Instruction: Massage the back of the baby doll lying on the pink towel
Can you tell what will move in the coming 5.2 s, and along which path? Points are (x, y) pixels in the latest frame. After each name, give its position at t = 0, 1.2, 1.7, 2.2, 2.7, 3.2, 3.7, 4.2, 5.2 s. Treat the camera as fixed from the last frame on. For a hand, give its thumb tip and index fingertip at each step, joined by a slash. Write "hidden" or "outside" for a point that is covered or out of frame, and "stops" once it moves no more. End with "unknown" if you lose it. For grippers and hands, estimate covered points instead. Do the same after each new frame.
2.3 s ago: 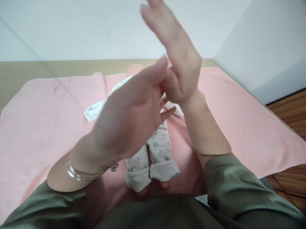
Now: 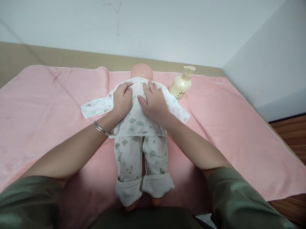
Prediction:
left hand: (129, 89)/(135, 85) (139, 91)/(138, 83) (136, 88)/(138, 84) (136, 90)/(138, 87) (137, 90)/(137, 91) (138, 93)/(141, 87) (139, 95)/(138, 85) (135, 90)/(138, 87) (135, 88)/(139, 87)
right hand: (140, 97)/(142, 83) (141, 93)/(146, 80) (142, 97)/(144, 87) (143, 95)/(147, 95) (143, 98)/(146, 99) (143, 93)/(148, 89) (143, 92)/(146, 81) (145, 90)/(143, 91) (140, 92)/(142, 83)

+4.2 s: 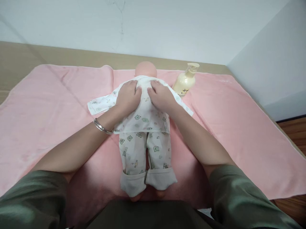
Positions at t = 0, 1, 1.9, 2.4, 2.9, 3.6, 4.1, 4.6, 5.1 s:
right hand: (149, 88)/(147, 89) (145, 90)/(146, 81) (144, 88)/(149, 79) (144, 89)/(148, 79) stops

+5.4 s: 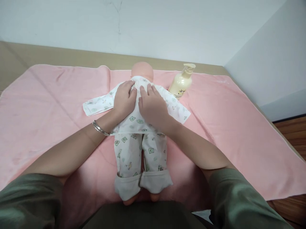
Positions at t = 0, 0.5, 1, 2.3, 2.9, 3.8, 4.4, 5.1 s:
left hand: (134, 89)/(137, 82) (135, 89)/(139, 84) (139, 93)/(141, 84) (139, 90)/(140, 81) (138, 90)/(140, 81) (138, 88)/(140, 85) (142, 91)/(142, 85) (137, 91)/(137, 82)
right hand: (142, 96)/(142, 85) (142, 92)/(146, 81) (143, 89)/(144, 78) (142, 87)/(147, 80) (140, 91)/(146, 80) (139, 91)/(135, 82) (142, 88)/(142, 79) (140, 98)/(136, 86)

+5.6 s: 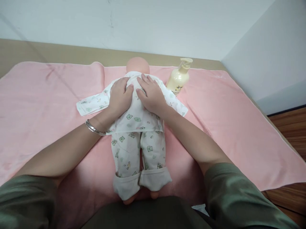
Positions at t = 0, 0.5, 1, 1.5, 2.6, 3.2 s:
left hand: (132, 85)/(136, 81) (131, 85)/(133, 77) (135, 89)/(136, 80) (136, 91)/(140, 85) (131, 84)/(134, 77) (134, 89)/(139, 83)
right hand: (138, 89)/(136, 77) (138, 93)/(139, 81) (139, 89)/(145, 79) (140, 87)/(144, 77) (142, 93)/(140, 92) (140, 87)/(142, 76)

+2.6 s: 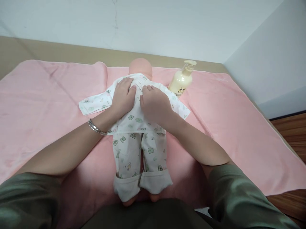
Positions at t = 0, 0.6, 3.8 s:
left hand: (133, 85)/(136, 78) (136, 90)/(141, 84) (133, 86)/(137, 79)
right hand: (144, 94)/(142, 93) (142, 87)/(144, 77) (138, 84)/(134, 69)

